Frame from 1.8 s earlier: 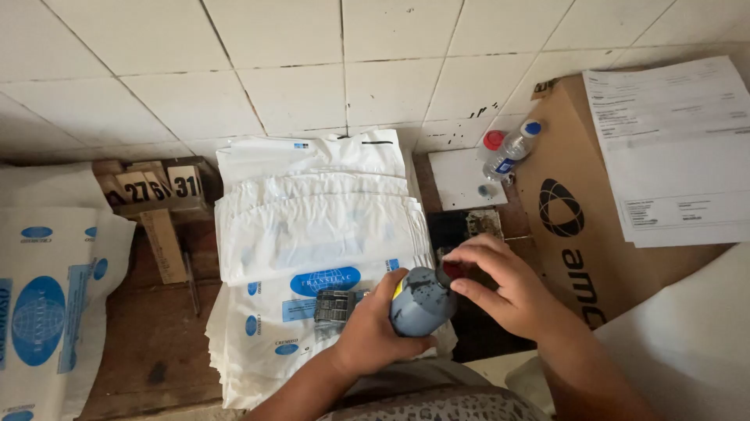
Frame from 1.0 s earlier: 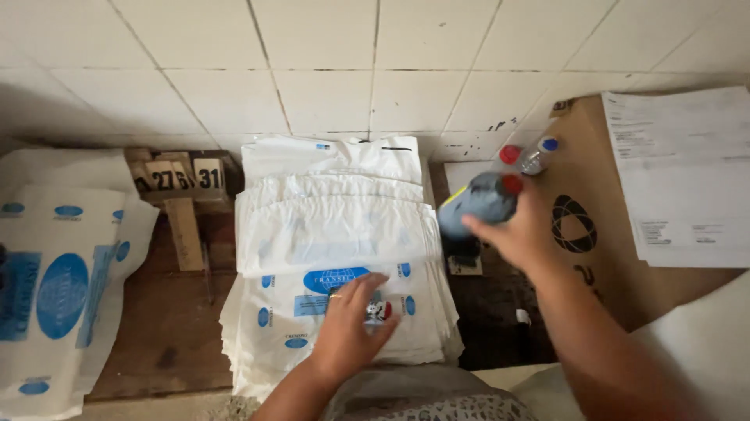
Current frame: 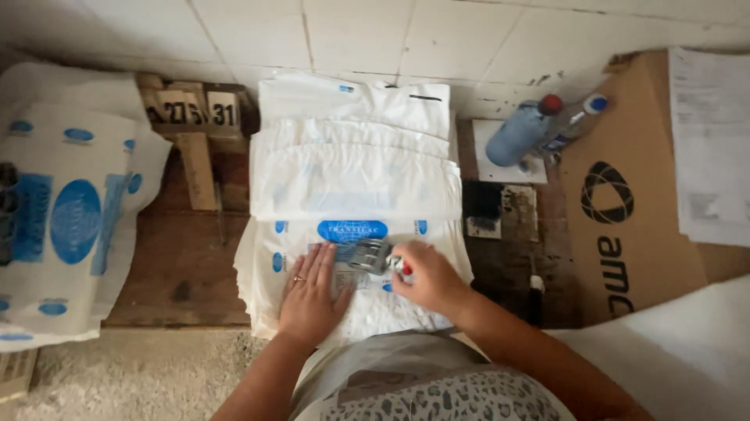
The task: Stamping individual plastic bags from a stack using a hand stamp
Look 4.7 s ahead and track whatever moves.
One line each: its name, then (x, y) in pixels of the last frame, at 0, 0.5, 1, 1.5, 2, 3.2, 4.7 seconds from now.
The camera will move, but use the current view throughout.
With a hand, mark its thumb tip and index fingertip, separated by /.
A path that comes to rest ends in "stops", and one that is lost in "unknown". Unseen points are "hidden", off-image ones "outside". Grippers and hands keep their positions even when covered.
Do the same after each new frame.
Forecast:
metal hand stamp with red knob: (382, 260) (528, 207) (505, 196) (498, 201) (469, 226) (382, 249) (441, 285)
bunch of white printed plastic bags: (352, 271) (352, 271) (352, 271) (352, 271) (352, 271) (352, 271) (337, 263)
left hand: (354, 289)/(333, 247) (368, 299)/(333, 245) (368, 298)/(334, 244) (370, 300)/(337, 248) (377, 288)/(385, 262) (371, 300)/(356, 239) (347, 303)/(336, 298)
right hand: (392, 277)/(390, 258) (523, 192)/(543, 183) (505, 200)/(519, 177) (491, 203)/(509, 181) (482, 230)/(508, 203) (407, 267)/(429, 240) (466, 309)/(495, 284)

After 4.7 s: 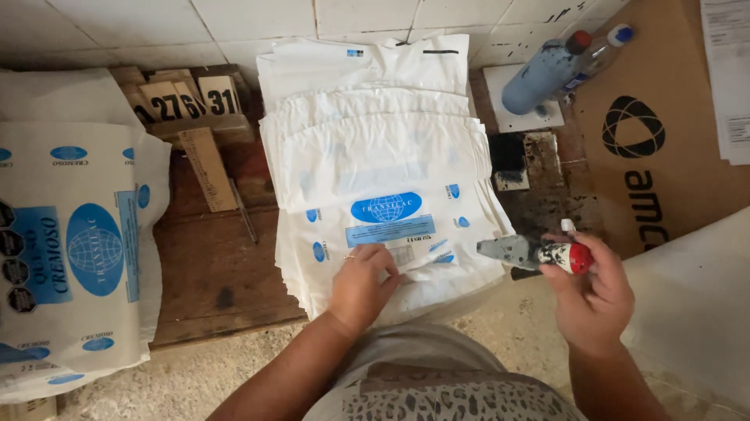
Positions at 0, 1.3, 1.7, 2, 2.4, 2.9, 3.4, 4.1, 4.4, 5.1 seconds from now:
metal hand stamp with red knob: (533, 253) (499, 233) (526, 240) (489, 263) (449, 243) (532, 251) (476, 271) (538, 247) (550, 262) (558, 272)
bunch of white printed plastic bags: (393, 243) (393, 238) (392, 241) (402, 226) (399, 227) (395, 235) (402, 228) (397, 237) stops
left hand: (401, 279)/(391, 277) (391, 278)/(407, 273) (403, 293)/(407, 269) (394, 257)/(389, 252) (390, 266)/(389, 256) (398, 321)/(413, 281) (395, 261)/(398, 253) (399, 320)/(417, 279) (379, 312)/(411, 279) (404, 277)/(405, 270)
right hand: (540, 268)/(569, 239) (513, 242)/(532, 214) (537, 251)/(562, 219) (497, 280)/(515, 244) (452, 253)/(462, 224) (552, 258)/(576, 232) (479, 290)/(493, 257) (562, 253)/(577, 229) (574, 269)/(591, 243) (587, 279)/(600, 248)

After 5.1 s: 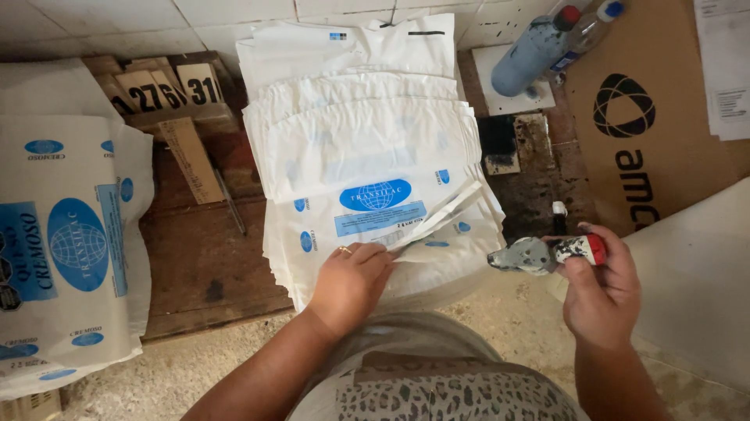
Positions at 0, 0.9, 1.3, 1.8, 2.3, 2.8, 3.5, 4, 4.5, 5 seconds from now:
metal hand stamp with red knob: (546, 254) (483, 201) (516, 227) (515, 237) (526, 238) (487, 254) (496, 215) (430, 213) (526, 165) (528, 130)
bunch of white printed plastic bags: (382, 225) (393, 213) (395, 218) (394, 220) (393, 218) (395, 214) (390, 210) (386, 130) (370, 144) (370, 144)
left hand: (391, 264)/(393, 256) (378, 264)/(406, 245) (380, 270)/(402, 251) (399, 296)/(404, 270) (397, 262)/(393, 261) (387, 251)/(383, 253) (393, 249)/(384, 246) (383, 125)/(397, 94) outside (362, 301)/(366, 275)
right hand: (574, 261)/(587, 229) (493, 205)/(511, 175) (536, 228)/(549, 206) (540, 234)/(548, 213) (552, 235)/(562, 211) (505, 226)/(478, 218) (518, 216)/(525, 186) (428, 216)/(432, 190) (546, 167)/(563, 142) (534, 131)/(547, 106)

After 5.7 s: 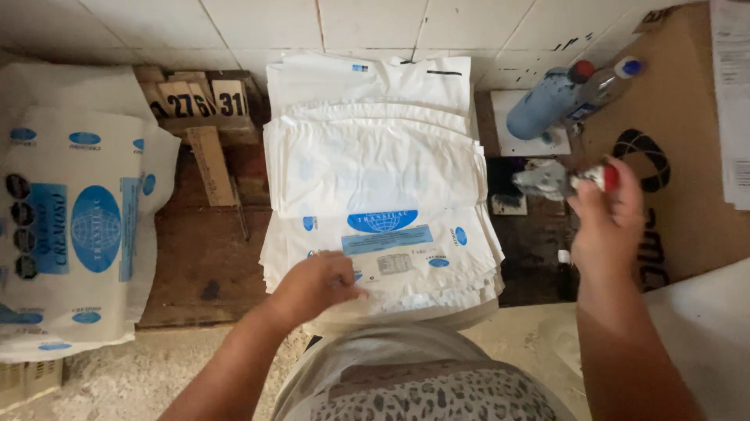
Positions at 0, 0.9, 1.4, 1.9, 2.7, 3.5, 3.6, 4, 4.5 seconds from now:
metal hand stamp with red knob: (564, 180) (561, 271) (429, 250) (525, 239) (428, 247) (559, 260) (556, 261) (548, 270) (420, 262)
white plastic bag with blue logo: (384, 253) (379, 177) hidden hidden hidden hidden hidden hidden hidden
white plastic bag with blue logo: hidden (390, 265) (390, 265) (388, 260) (379, 184) (379, 184) (379, 184) (379, 184) hidden
white plastic bag with blue logo: hidden hidden hidden hidden (388, 263) (386, 262) (386, 262) (384, 257) (382, 200)
left hand: (362, 295)/(344, 289) (365, 249)/(347, 267) (364, 314)/(378, 275) (349, 293)/(349, 293) (360, 306)/(376, 269) (334, 293)/(336, 289) (330, 289)/(338, 284) (353, 289)/(336, 273) (351, 244)/(356, 215)
right hand: (586, 187)/(612, 163) (585, 286)/(598, 251) (428, 257)/(435, 232) (538, 247)/(565, 215) (426, 256)/(434, 231) (582, 267)/(598, 233) (578, 269)/(596, 236) (570, 280)/(582, 244) (419, 273)/(423, 248)

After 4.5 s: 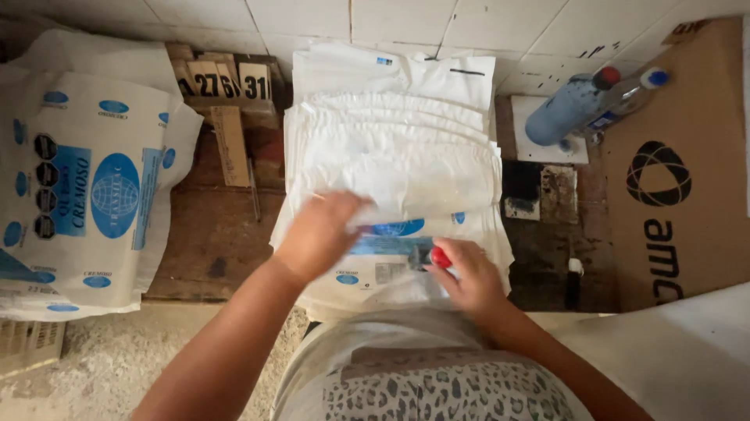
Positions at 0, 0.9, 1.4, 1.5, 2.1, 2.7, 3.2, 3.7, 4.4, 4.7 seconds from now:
metal hand stamp with red knob: (429, 256) (548, 180) (544, 179) (494, 210) (473, 216) (447, 264) (463, 225) (527, 261) (440, 219) (567, 170)
white plastic bag with blue logo: (393, 263) (396, 228) (388, 186) (388, 186) (388, 186) hidden hidden hidden hidden hidden
white plastic bag with blue logo: hidden (391, 257) (391, 257) (391, 257) (388, 251) (395, 205) (389, 190) (389, 190) hidden hidden
white plastic bag with blue logo: hidden hidden hidden hidden hidden (386, 261) (386, 261) (386, 243) (383, 189) (383, 189)
left hand: (361, 232)/(369, 203) (354, 227)/(350, 217) (376, 256)/(386, 244) (368, 272)/(377, 258) (348, 278)/(354, 269) (340, 207)/(339, 195) (344, 306)/(355, 277) (359, 268)/(343, 263) (355, 296)/(370, 263) (353, 271)/(355, 266)
right hand: (427, 267)/(433, 242) (547, 183)/(567, 161) (545, 181)/(572, 157) (501, 214)/(520, 187) (483, 226)/(501, 194) (447, 277)/(459, 244) (474, 230)/(494, 196) (550, 271)/(566, 236) (446, 222)/(461, 191) (576, 168)/(604, 147)

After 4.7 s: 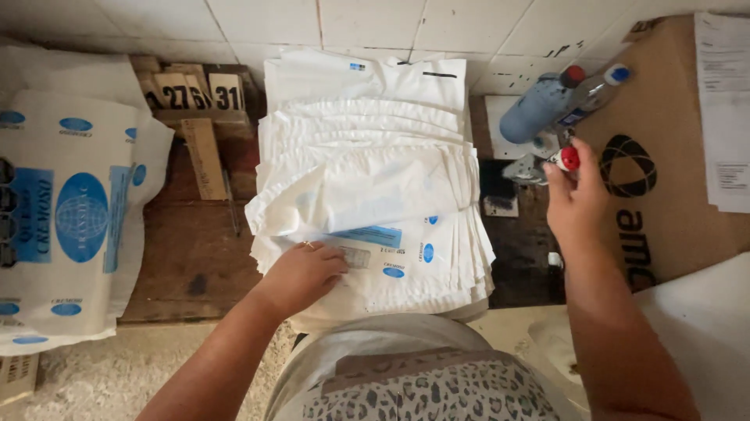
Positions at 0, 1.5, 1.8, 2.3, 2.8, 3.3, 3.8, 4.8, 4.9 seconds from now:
metal hand stamp with red knob: (540, 166) (402, 253) (427, 221) (490, 249) (411, 238) (489, 249) (411, 244) (512, 179) (511, 178)
white plastic bag with blue logo: (373, 257) (370, 188) (362, 193) hidden hidden hidden hidden hidden hidden
white plastic bag with blue logo: hidden (371, 264) (371, 264) (366, 233) (365, 201) (365, 201) hidden hidden hidden
white plastic bag with blue logo: hidden hidden hidden (372, 273) (372, 273) (372, 261) (369, 187) (369, 191) hidden
white plastic bag with blue logo: hidden hidden hidden hidden hidden hidden (367, 259) (373, 224) (372, 210)
left hand: (338, 279)/(340, 273) (341, 171)/(338, 163) (340, 310)/(354, 274) (342, 240)/(341, 241) (348, 301)/(358, 277) (359, 272)/(353, 268) (336, 184)/(332, 168) (341, 244)/(338, 243) (333, 236)/(329, 234)
right hand: (549, 164)/(574, 142) (398, 265)/(403, 239) (434, 226)/(447, 195) (515, 249)/(520, 220) (407, 249)/(414, 217) (501, 256)/(521, 218) (410, 254)/(419, 230) (514, 181)/(529, 159) (514, 179)/(528, 158)

